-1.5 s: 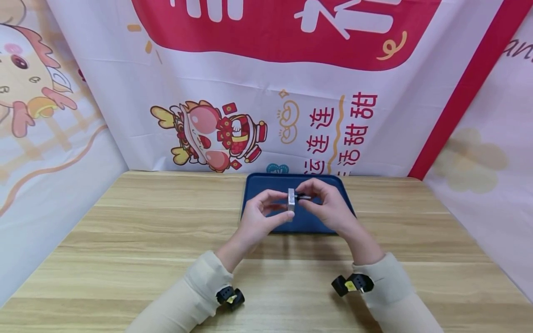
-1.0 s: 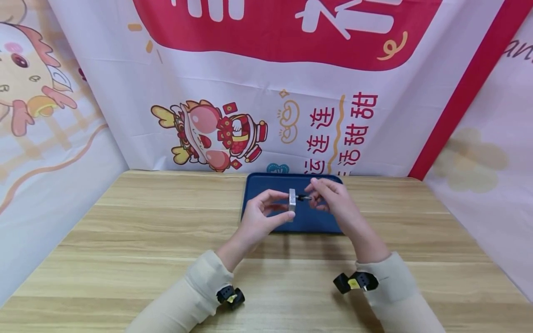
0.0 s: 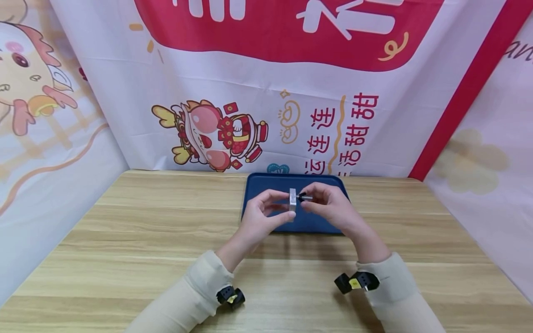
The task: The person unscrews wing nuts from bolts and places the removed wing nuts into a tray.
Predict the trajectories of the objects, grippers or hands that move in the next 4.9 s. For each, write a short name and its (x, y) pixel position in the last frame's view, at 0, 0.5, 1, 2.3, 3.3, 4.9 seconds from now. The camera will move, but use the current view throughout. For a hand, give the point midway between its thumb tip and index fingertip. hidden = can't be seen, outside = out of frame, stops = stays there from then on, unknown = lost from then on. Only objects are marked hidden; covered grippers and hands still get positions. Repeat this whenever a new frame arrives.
right hand: (296, 200) (302, 189) (297, 198) (305, 196) (297, 203) (298, 203)

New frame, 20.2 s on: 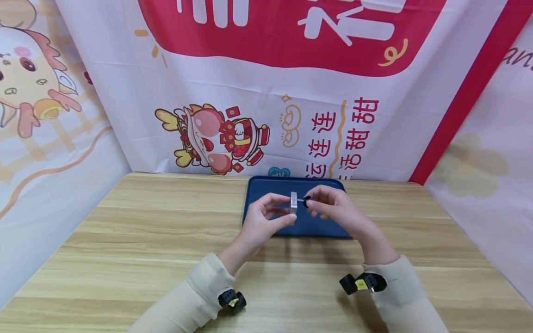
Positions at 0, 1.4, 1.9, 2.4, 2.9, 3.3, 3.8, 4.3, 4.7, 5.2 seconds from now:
silver metal block with bolt: (293, 203) (295, 205) (295, 204) (295, 205) (295, 205) (293, 201) (293, 190) stops
black wing nut: (306, 201) (308, 203) (307, 202) (308, 202) (309, 203) (306, 200) (307, 190) stops
left hand: (288, 207) (290, 208) (289, 208) (289, 208) (290, 208) (288, 203) (289, 194) stops
right hand: (302, 201) (304, 196) (304, 198) (303, 202) (304, 198) (309, 189) (307, 181) stops

